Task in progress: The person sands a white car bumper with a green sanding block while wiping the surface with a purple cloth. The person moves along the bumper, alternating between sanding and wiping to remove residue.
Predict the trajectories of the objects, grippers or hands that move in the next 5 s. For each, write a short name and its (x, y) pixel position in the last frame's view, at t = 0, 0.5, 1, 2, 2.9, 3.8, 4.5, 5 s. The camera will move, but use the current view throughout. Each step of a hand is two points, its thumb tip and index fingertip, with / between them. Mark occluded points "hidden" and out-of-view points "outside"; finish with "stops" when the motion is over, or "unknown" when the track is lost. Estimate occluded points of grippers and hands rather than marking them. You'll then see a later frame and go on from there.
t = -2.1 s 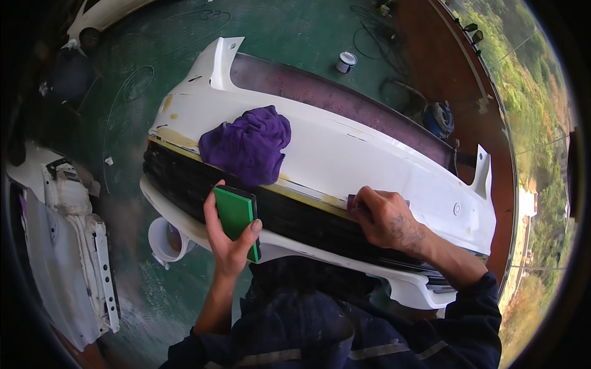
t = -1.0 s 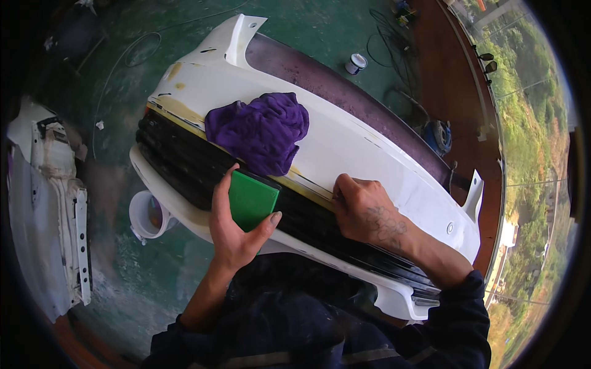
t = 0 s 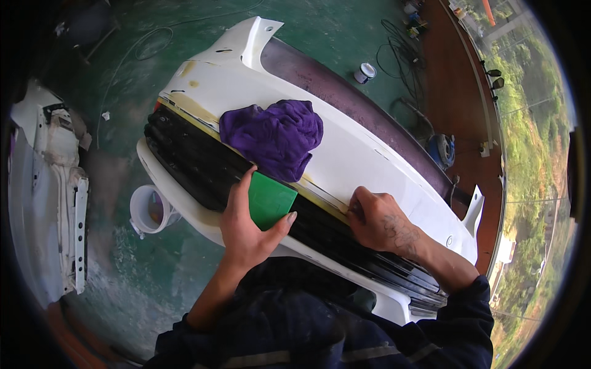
purple sandpaper sheet: (354, 208) (355, 207) (364, 207) (354, 207) (364, 210) (346, 203) (355, 206) (338, 194)
right hand: (351, 213)/(356, 210) (351, 212)/(353, 206) (355, 219)/(360, 203) (350, 213)/(351, 210) (358, 216)/(361, 214) (342, 208)/(345, 203) (349, 212)/(350, 209) (336, 200)/(337, 199)

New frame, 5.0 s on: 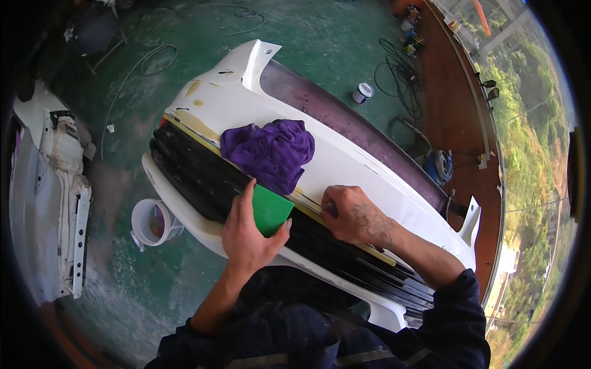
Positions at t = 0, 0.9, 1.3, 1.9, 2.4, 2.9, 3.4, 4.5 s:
green sanding block: (271, 209) (286, 202) (317, 201) (353, 176) (373, 181) (380, 193) (359, 201) (311, 172)
purple sandpaper sheet: (331, 208) (379, 223) (350, 220) (332, 218) (360, 194) (335, 191) (351, 181) (295, 189)
purple cloth: (270, 154) (270, 154) (270, 154) (270, 154) (270, 154) (270, 154) (270, 154) (235, 116)
left hand: (286, 222)/(253, 180) (280, 194)/(288, 160) (313, 179)/(352, 188) (324, 196)/(346, 195) (365, 229)/(354, 174) (324, 184)/(329, 166) (332, 219)/(348, 198) (245, 131)/(240, 97)
right hand: (329, 213)/(330, 212) (383, 187)/(369, 165) (383, 179)/(379, 186) (352, 202)/(351, 193) (379, 204)/(377, 184) (385, 189)/(392, 149) (342, 223)/(371, 175) (308, 198)/(298, 176)

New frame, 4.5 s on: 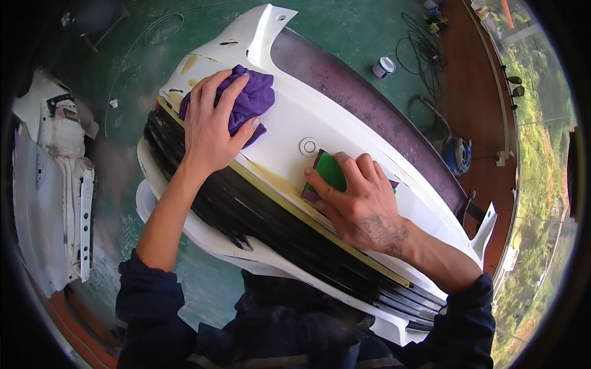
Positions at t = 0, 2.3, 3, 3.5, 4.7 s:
green sanding block: (332, 175) (290, 177) (308, 137) (284, 98) (272, 82)
purple sandpaper sheet: (312, 196) (268, 196) (288, 157) (266, 118) (254, 95)
purple cloth: (237, 101) (219, 100) (210, 87) (202, 90) (199, 86)
left hand: (251, 117)/(244, 75) (243, 102)/(232, 69) (233, 91)/(224, 63) stops
right hand: (326, 206)/(317, 180) (283, 203)/(272, 177) (301, 168)/(289, 139) (283, 131)/(267, 107) (258, 108)/(256, 83)

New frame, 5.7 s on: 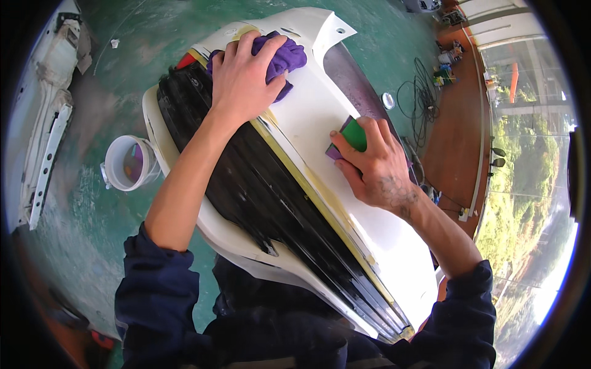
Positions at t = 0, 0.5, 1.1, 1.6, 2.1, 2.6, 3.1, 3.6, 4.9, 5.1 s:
green sanding block: (355, 137) (333, 124) (364, 199) (332, 152) (329, 145) (343, 173) (338, 167) (348, 180) (359, 197) (360, 193)
purple sandpaper sheet: (334, 151) (315, 144) (340, 210) (305, 164) (302, 157) (317, 185) (313, 182) (322, 193) (335, 210) (335, 204)
left hand: (279, 72)/(282, 39) (280, 68)/(282, 35) (278, 67)/(279, 35) (281, 70)/(286, 36) (279, 71)/(281, 37) (282, 64)/(278, 34) (278, 63)/(274, 34) (279, 62)/(274, 31) (276, 60)/(272, 31) (285, 61)/(281, 31)
right hand: (342, 164)/(333, 140) (324, 152)/(311, 133) (347, 222)/(343, 196) (315, 180)/(310, 149) (308, 171)/(307, 142) (322, 201)/(319, 169) (317, 196)/(321, 167) (326, 208)/(319, 179) (335, 224)/(333, 193) (336, 218)/(336, 188)

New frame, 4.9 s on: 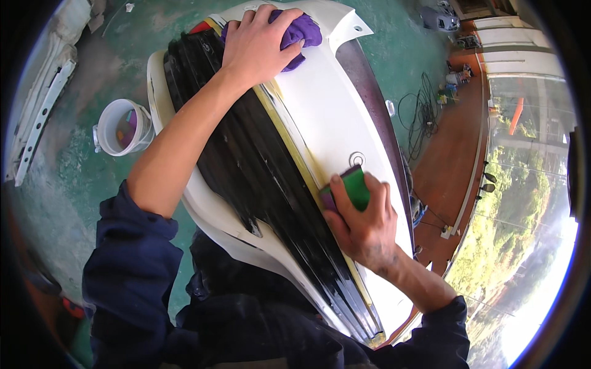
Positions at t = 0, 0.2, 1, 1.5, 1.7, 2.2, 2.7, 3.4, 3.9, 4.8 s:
green sanding block: (356, 190) (356, 186) (364, 204) (318, 184) (321, 186) (306, 169) (333, 203) (430, 252) (410, 289) (399, 339)
purple sandpaper sheet: (329, 199) (329, 193) (339, 204) (292, 179) (296, 182) (280, 165) (308, 202) (416, 266) (399, 306) (387, 350)
purple cloth: (284, 36) (292, 36) (286, 35) (286, 38) (290, 40) (287, 40) (286, 41) (324, 177) (303, 55) (389, 292)
left hand: (294, 42)/(296, 13) (303, 44)/(306, 15) (290, 43)/(293, 14) (289, 47)/(292, 16) (292, 48)/(295, 17) (291, 52)/(295, 20) (288, 51)/(292, 19) (343, 242)/(360, 223) (295, 60)/(309, 35) (382, 305)/(398, 293)
right hand: (327, 214)/(330, 181) (328, 208)/(334, 176) (341, 220)/(362, 176) (296, 198)/(311, 160) (304, 199)/(313, 165) (289, 183)/(299, 148) (315, 217)/(320, 182) (438, 250)/(425, 237) (421, 297)/(408, 277) (399, 351)/(400, 331)

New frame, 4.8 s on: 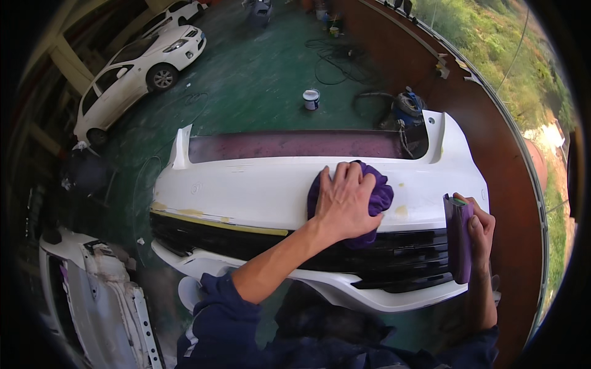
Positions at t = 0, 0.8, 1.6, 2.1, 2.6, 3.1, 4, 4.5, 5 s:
green sanding block: (454, 210) (412, 180) (396, 167) (369, 154) (390, 157) (379, 155) (403, 168) (384, 158) (406, 167)
purple sandpaper sheet: (459, 240) (405, 198) (390, 184) (362, 171) (382, 174) (369, 168) (395, 185) (380, 176) (402, 185)
purple cloth: (354, 198) (345, 196) (321, 201) stops
left hand: (376, 213)/(365, 187) (369, 201)/(373, 195) (336, 211)/(308, 184) (336, 207)/(309, 182) (337, 204)/(309, 180) (334, 207)/(308, 183) (332, 208)/(305, 184) (333, 205)/(308, 179) (333, 209)/(306, 184)
right hand: (467, 224)/(452, 201) (414, 206)/(404, 188) (399, 186)/(387, 171) (368, 177)/(359, 160) (389, 177)/(378, 163) (375, 174)/(371, 158) (403, 189)/(393, 175) (392, 177)/(376, 166) (411, 183)/(396, 176)

